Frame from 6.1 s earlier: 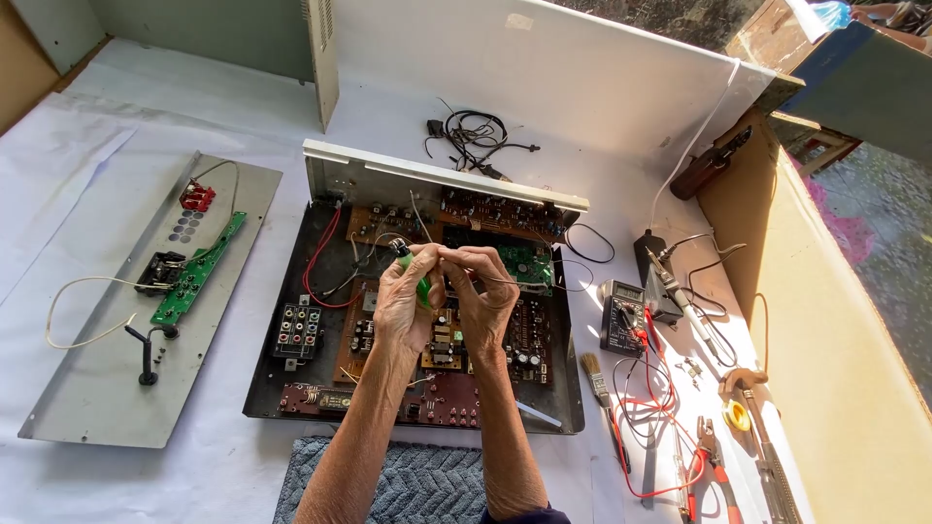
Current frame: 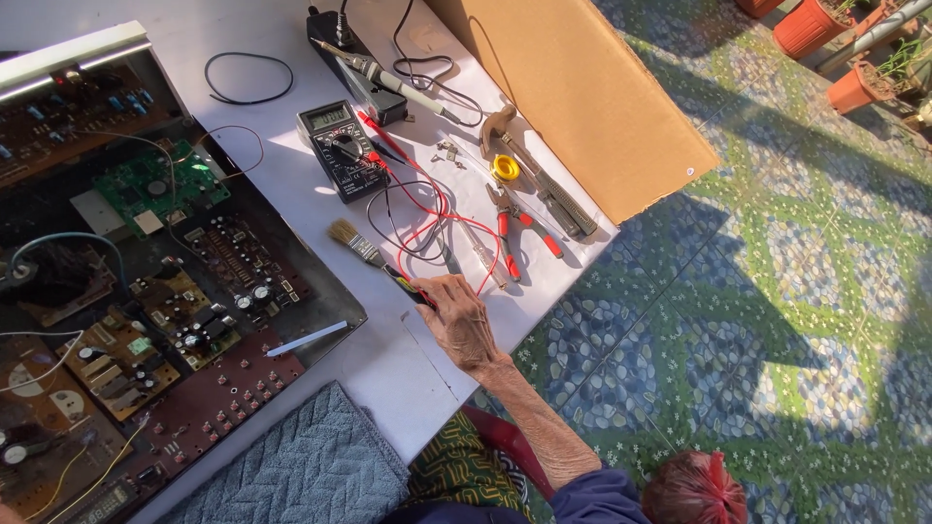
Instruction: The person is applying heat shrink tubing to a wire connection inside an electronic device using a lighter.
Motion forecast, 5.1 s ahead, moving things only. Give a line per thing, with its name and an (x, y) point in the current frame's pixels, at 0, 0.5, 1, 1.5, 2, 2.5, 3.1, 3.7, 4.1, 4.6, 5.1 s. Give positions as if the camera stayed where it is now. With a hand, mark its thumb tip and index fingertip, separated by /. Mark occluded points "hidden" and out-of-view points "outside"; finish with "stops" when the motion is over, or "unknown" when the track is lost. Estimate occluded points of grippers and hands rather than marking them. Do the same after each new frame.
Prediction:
translucent white stick: (307, 339) (307, 339) (307, 339) (292, 336) outside outside outside outside (16, 263) outside outside
right hand: (419, 304)/(411, 284) (528, 289)/(526, 285) (387, 320)/(386, 316) (310, 323)/(317, 322) (13, 260)/(9, 226) (1, 190)/outside outside outside outside outside outside

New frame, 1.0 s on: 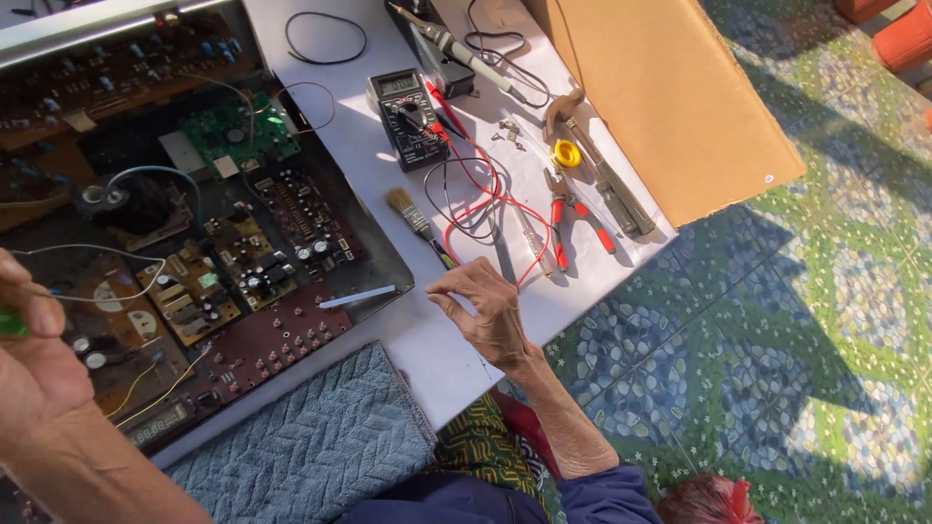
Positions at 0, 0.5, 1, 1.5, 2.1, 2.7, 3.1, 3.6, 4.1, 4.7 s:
green lighter: (10, 322) outside outside outside outside outside (62, 307) outside outside outside
translucent white stick: (357, 297) (336, 296) (36, 159) (69, 146) (32, 240) (71, 218) (105, 188) (32, 178) (13, 172) outside
short grey wire: hidden (24, 182) outside outside outside outside (103, 455) stops
left hand: outside/(4, 264) (23, 235)/(21, 246) outside outside outside (1, 281)/outside (109, 333)/(90, 308) outside outside/(17, 258) (4, 227)/(27, 261)
right hand: (430, 293)/(429, 289) (354, 286)/(361, 285) (103, 182)/(103, 149) (96, 118)/(94, 118) outside (31, 161)/(31, 156) (83, 124)/(77, 114) (76, 124)/(55, 117) (65, 122)/(53, 114) (44, 130)/(28, 124)

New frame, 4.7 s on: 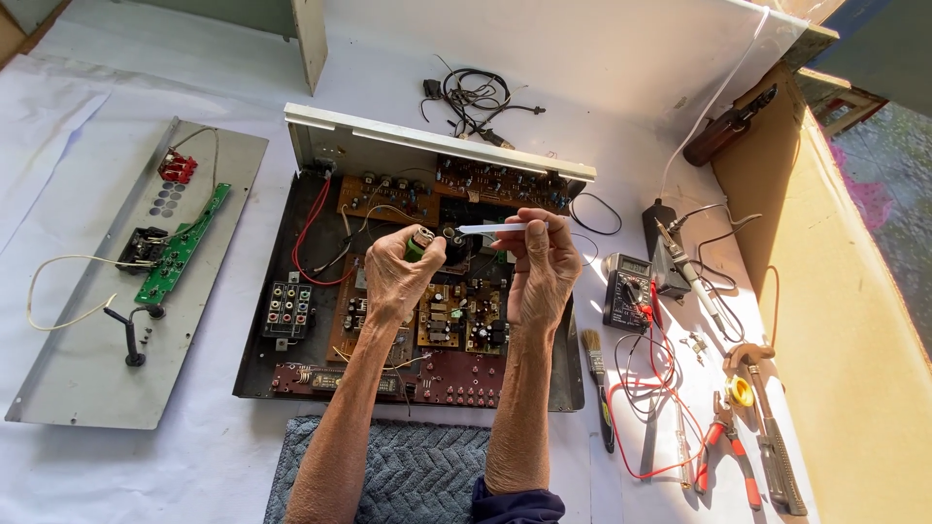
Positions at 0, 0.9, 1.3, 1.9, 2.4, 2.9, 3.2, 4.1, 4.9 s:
green lighter: (418, 245) (438, 245) (437, 248) stops
left hand: (440, 240)/(430, 260) (460, 241)/(439, 273) (458, 245)/(447, 265) (466, 261)/(460, 267) (467, 261)/(463, 267) (465, 260)/(461, 266) stops
right hand: (537, 224)/(523, 215) (547, 223)/(534, 218) (543, 221)/(531, 217) (521, 218)/(514, 219) (519, 218)/(514, 219) (518, 217)/(513, 219) (517, 216)/(510, 219) (513, 218)/(506, 217) (512, 217)/(505, 211)

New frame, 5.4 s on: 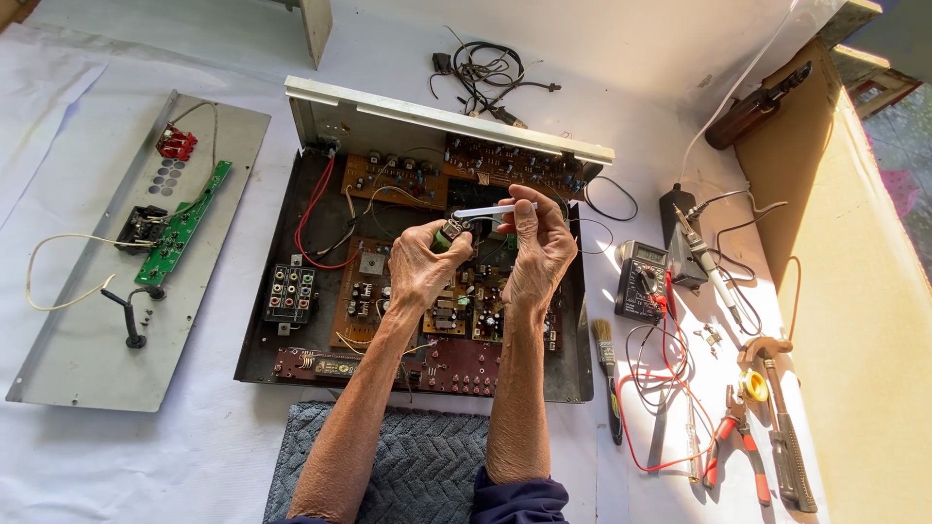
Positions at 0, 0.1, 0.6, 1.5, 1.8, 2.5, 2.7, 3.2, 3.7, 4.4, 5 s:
green lighter: (447, 234) (446, 236) (399, 301) (338, 433) stops
translucent white stick: (491, 210) (489, 211) (520, 207) (541, 211) (545, 209) (544, 208) (546, 207) (545, 201) (580, 209) (537, 187) (499, 166)
short grey wire: (406, 380) (406, 380) (406, 380) (406, 380) (406, 380) (431, 276) (437, 248) (454, 178) (468, 173) (450, 175) (457, 177)
left hand: (467, 241)/(462, 248) (469, 244)/(462, 250) (390, 292)/(388, 293) (411, 361)/(406, 344) (428, 305)/(422, 303) (391, 386)/(394, 385) (407, 364)/(400, 369) (433, 178)/(429, 185) (446, 180)/(441, 193) (432, 184)/(430, 192) (443, 187)/(440, 195)
right hand: (521, 200)/(515, 191) (516, 199)/(510, 192) (557, 207)/(549, 194) (581, 213)/(573, 200) (585, 212)/(575, 198) (589, 211)/(577, 196) (590, 209)/(578, 197) (581, 210)/(574, 200) (613, 227)/(610, 215) (574, 191)/(569, 184) (517, 164)/(518, 161)

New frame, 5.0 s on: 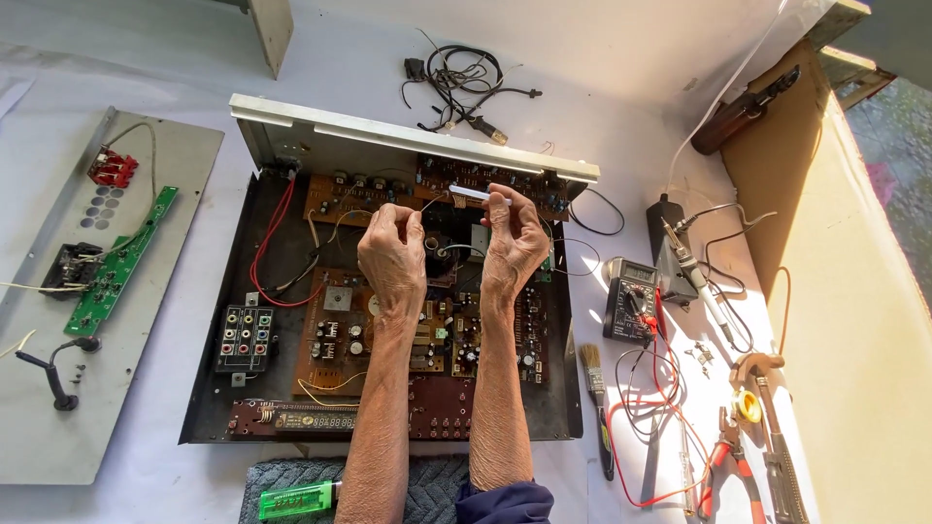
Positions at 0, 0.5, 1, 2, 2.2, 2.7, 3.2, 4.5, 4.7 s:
left hand: (416, 214)/(412, 222) (414, 214)/(413, 221) (415, 215)/(414, 221) (415, 217)/(415, 217) (414, 218)/(415, 217) (414, 218)/(419, 206) (415, 219)/(425, 208) stops
right hand: (495, 192)/(496, 188) (482, 192)/(484, 188) (477, 191)/(480, 187) (486, 193)/(487, 184) (484, 194)/(487, 187) (480, 194)/(483, 197) (481, 196)/(482, 186) (474, 196)/(477, 192) (475, 198)/(475, 191)

